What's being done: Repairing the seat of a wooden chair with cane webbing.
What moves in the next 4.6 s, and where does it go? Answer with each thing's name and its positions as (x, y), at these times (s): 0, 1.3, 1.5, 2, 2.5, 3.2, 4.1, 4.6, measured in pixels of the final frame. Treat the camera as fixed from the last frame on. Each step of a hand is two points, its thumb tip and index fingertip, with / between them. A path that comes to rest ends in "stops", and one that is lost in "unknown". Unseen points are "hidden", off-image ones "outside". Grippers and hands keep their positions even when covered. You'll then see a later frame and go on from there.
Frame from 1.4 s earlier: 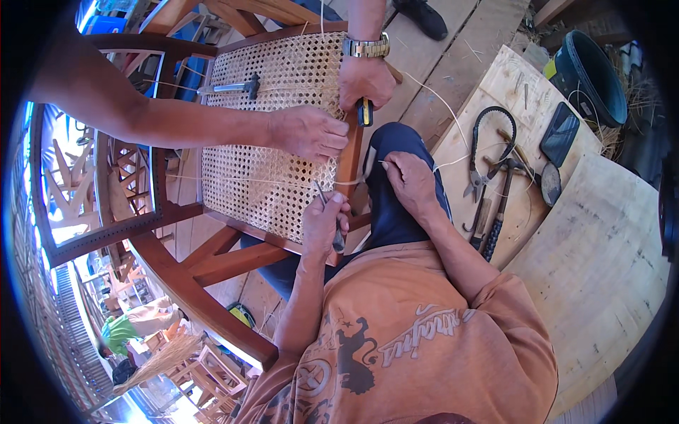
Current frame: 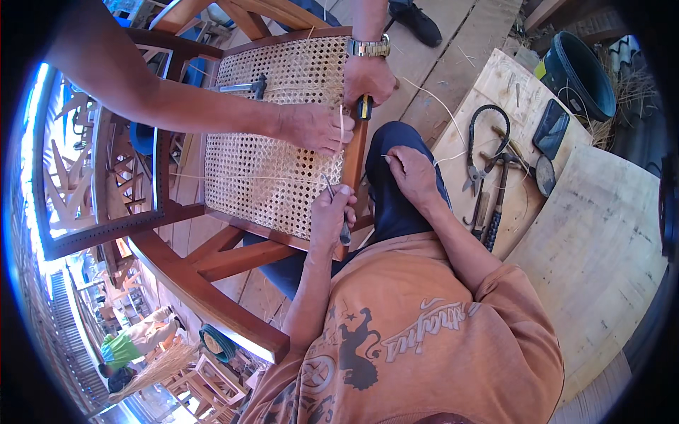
metal awl with dark handle: (339, 215) (337, 206) (346, 199) (326, 229) (325, 225) (321, 242) stops
left hand: (344, 188)/(349, 192) (348, 193)/(346, 190) (353, 194)/(343, 183) (335, 223)/(337, 221) (333, 219)/(337, 218) (325, 218)/(331, 218) stops
right hand: (389, 158)/(392, 156) (391, 157)/(394, 153) (392, 154)/(394, 150) (393, 150)/(397, 148) (394, 148)/(397, 144) (398, 149)/(399, 144) (394, 149)/(395, 145) (393, 150)/(394, 147)

